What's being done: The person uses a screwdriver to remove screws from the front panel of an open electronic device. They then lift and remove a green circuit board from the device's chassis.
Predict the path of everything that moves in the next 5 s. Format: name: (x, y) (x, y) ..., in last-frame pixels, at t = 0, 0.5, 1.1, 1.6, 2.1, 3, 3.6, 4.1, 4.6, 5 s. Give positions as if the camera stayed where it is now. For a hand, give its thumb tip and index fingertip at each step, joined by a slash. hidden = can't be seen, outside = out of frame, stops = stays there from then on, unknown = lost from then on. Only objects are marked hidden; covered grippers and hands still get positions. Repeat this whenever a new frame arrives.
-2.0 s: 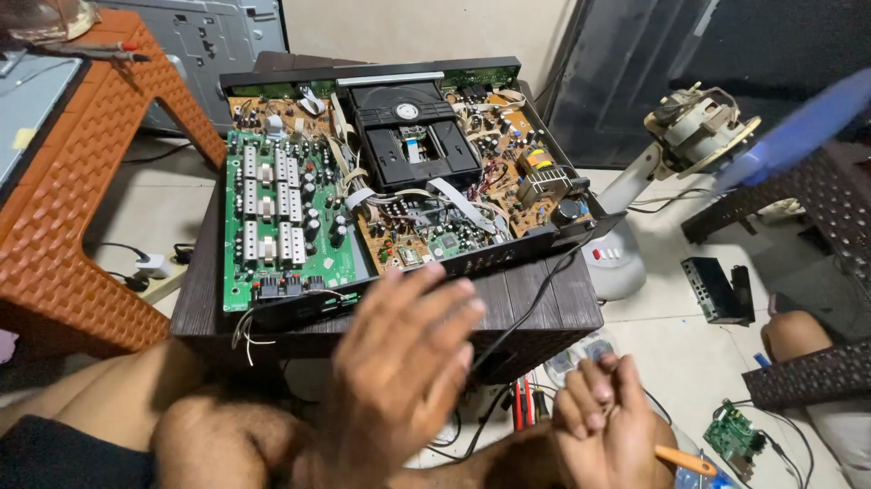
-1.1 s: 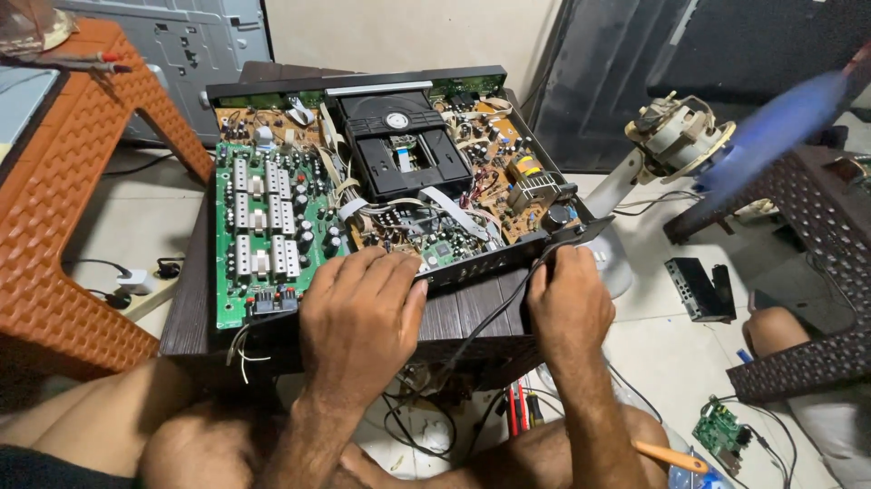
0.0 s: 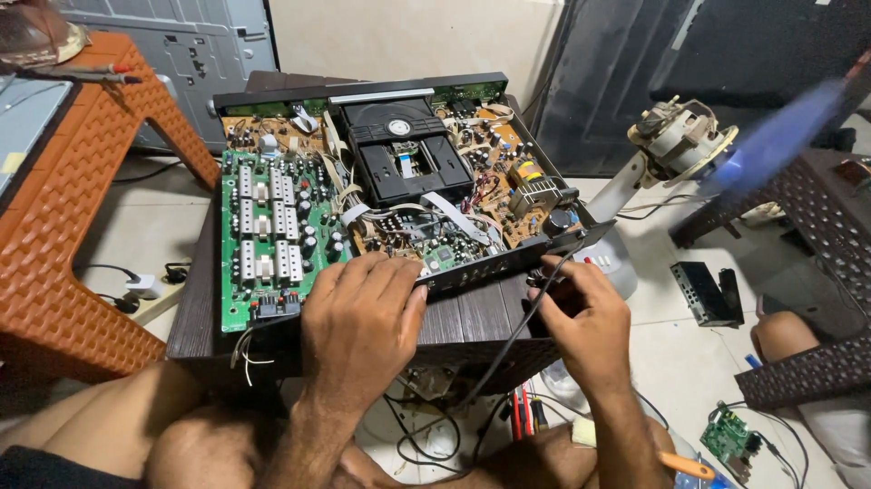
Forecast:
small dark screw: hidden hidden (537, 281) (592, 336) (535, 345) (563, 297) (556, 295) (560, 306) (570, 307) (457, 314)
left hand: (424, 288)/(420, 261) (427, 293)/(422, 261) (421, 285)/(416, 270) (422, 294)/(416, 277) stops
right hand: (530, 292)/(544, 257) (573, 294)/(572, 282) (542, 283)/(543, 279) (601, 340)/(593, 335) (542, 345)/(543, 347) (571, 309)/(565, 294) (565, 304)/(560, 294) (568, 318)/(564, 301) (574, 316)/(571, 311) (459, 323)/(461, 315)

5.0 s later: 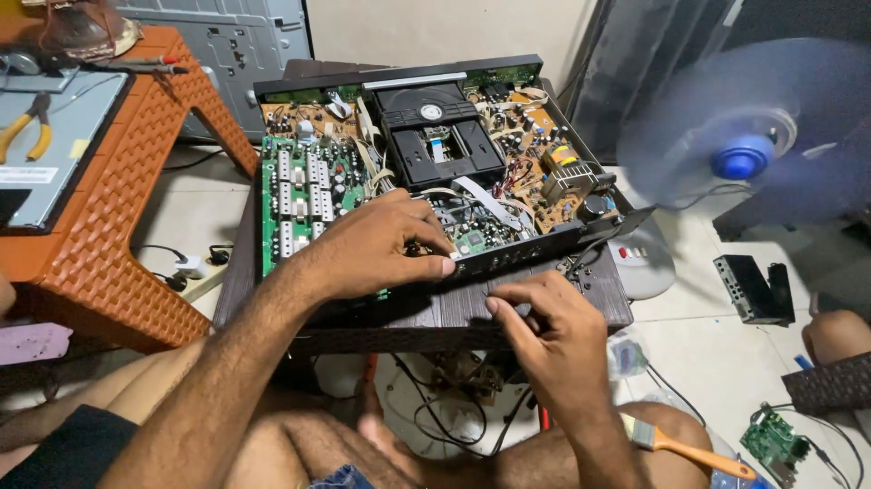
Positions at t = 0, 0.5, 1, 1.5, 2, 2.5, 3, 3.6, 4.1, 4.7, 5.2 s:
small dark screw: (489, 295) (464, 290) (469, 305) (474, 316) (477, 314) (483, 297) (478, 298) (475, 279) (469, 273) (477, 276) (469, 273)
left hand: (453, 273)/(452, 261) (455, 260)/(451, 260) (451, 238)/(434, 249) (446, 235)/(443, 239) (449, 274)/(453, 255) (452, 269)/(458, 261) (454, 266)/(457, 259) (450, 270)/(451, 254) (448, 269)/(459, 253) (447, 272)/(461, 248) (448, 268)/(463, 255)
right hand: (490, 303)/(492, 296) (468, 297)/(471, 292) (472, 311)/(472, 304) (478, 321)/(478, 316) (480, 319)/(480, 314) (486, 304)/(486, 296) (482, 301)/(481, 295) (480, 282)/(480, 275) (474, 277)/(476, 270) (482, 280)/(482, 273) (474, 276)/(476, 271)

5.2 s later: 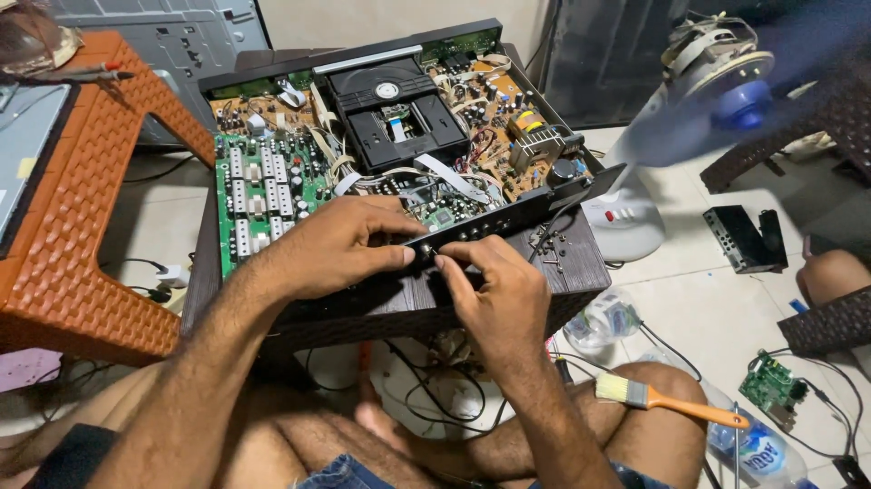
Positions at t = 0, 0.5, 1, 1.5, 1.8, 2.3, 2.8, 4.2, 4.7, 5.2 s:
black metal connector panel: (435, 243) (435, 240) (434, 247) (430, 248) (437, 250) (434, 246) (431, 247) (423, 249) stops
small dark screw: (434, 253) (430, 249) (446, 264) (435, 287) (432, 289) (399, 279) (396, 280) (395, 273) stops
left hand: (410, 250)/(427, 236) (413, 250)/(429, 233) (413, 224)/(415, 243) (369, 240)/(380, 219) (372, 297)/(373, 252) (380, 271)/(391, 252) (378, 269)/(389, 245) (374, 269)/(384, 260) stops
right hand: (439, 256)/(441, 250) (435, 252)/(436, 246) (452, 267)/(449, 263) (436, 292)/(441, 286) (435, 290)/(440, 284) (405, 286)/(404, 280) (400, 281)/(400, 279) (395, 278)/(405, 278) (392, 274)/(409, 278) (388, 274)/(399, 275)

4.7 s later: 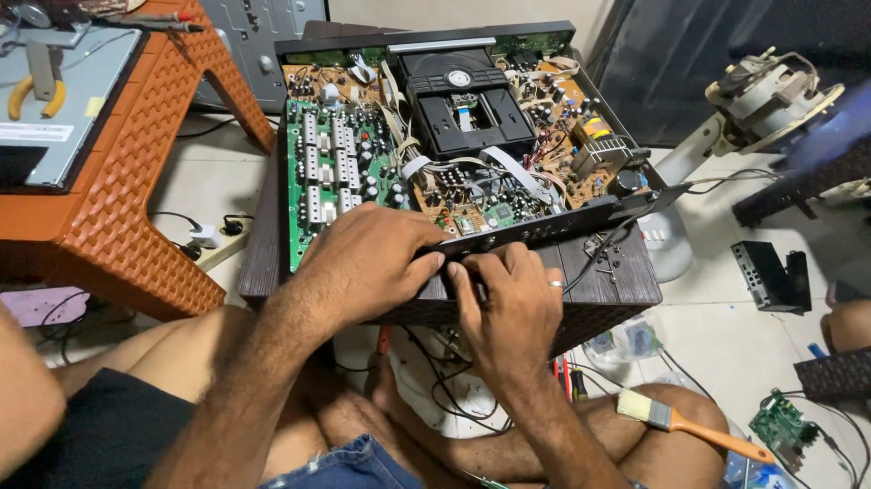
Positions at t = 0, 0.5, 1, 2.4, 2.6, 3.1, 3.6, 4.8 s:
green-handled screwdriver: (487, 482) (487, 482) (487, 482) (496, 436) (506, 366) (486, 348) (481, 341) (482, 338)
right hand: (453, 263)/(468, 269) (452, 262)/(461, 266) (466, 297)/(475, 276) (507, 442)/(504, 395) (505, 392)/(504, 361) (483, 366)/(483, 342) (482, 358)/(478, 338) (488, 343)/(477, 339)

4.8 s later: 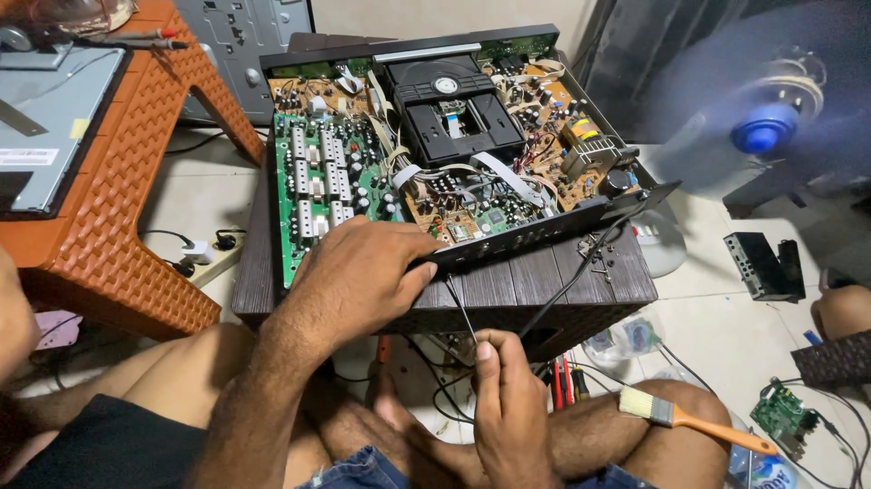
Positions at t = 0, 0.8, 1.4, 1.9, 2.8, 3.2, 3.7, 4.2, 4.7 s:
green-handled screwdriver: (479, 345) (493, 352) (491, 346) (484, 329) (483, 327) (482, 325) (477, 324) (501, 351) (489, 462)
right hand: (486, 348)/(475, 345) (477, 338)/(479, 332) (472, 331)/(476, 339) (479, 321)/(477, 355) (473, 332)/(473, 327) (476, 326)/(484, 331) (472, 323)/(473, 336) (488, 345)/(489, 337) (495, 463)/(505, 458)

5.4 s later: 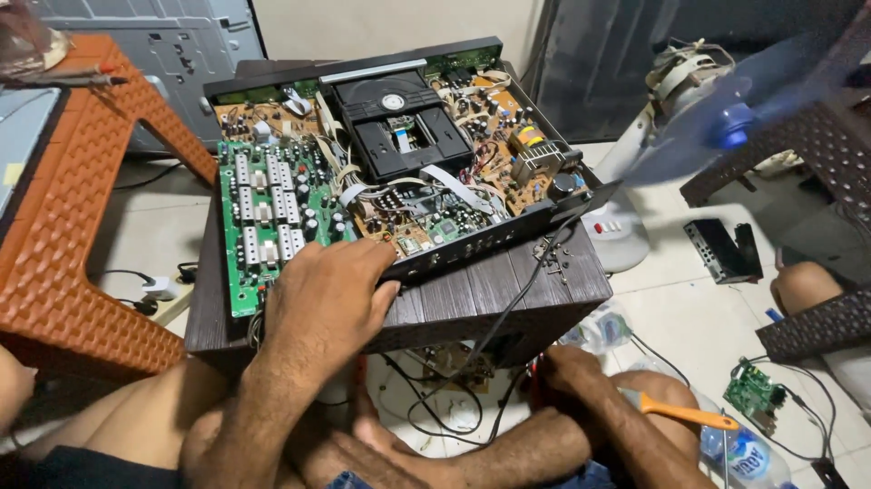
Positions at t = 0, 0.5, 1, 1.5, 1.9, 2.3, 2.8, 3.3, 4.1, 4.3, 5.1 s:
yellow and black screwdriver: hidden hidden hidden (560, 359) (588, 344) (651, 353) (430, 300) (418, 290) (600, 255) (606, 257) (584, 256)
left hand: (391, 290)/(395, 265) (395, 291)/(395, 270) (401, 294)/(390, 267) (400, 293)/(388, 269) (398, 292)/(390, 263) (392, 292)/(389, 268) (389, 297)/(393, 267) (362, 291)/(394, 283) (384, 289)/(392, 263) stops
right hand: (545, 372)/(548, 366) (545, 363)/(546, 367) (562, 354)/(557, 353) (565, 341)/(578, 330) (575, 332)/(578, 324) (693, 318)/(678, 315) (404, 302)/(424, 301) (401, 290)/(424, 298) (573, 254)/(575, 248) (577, 266)/(572, 258) (555, 265)/(559, 260)

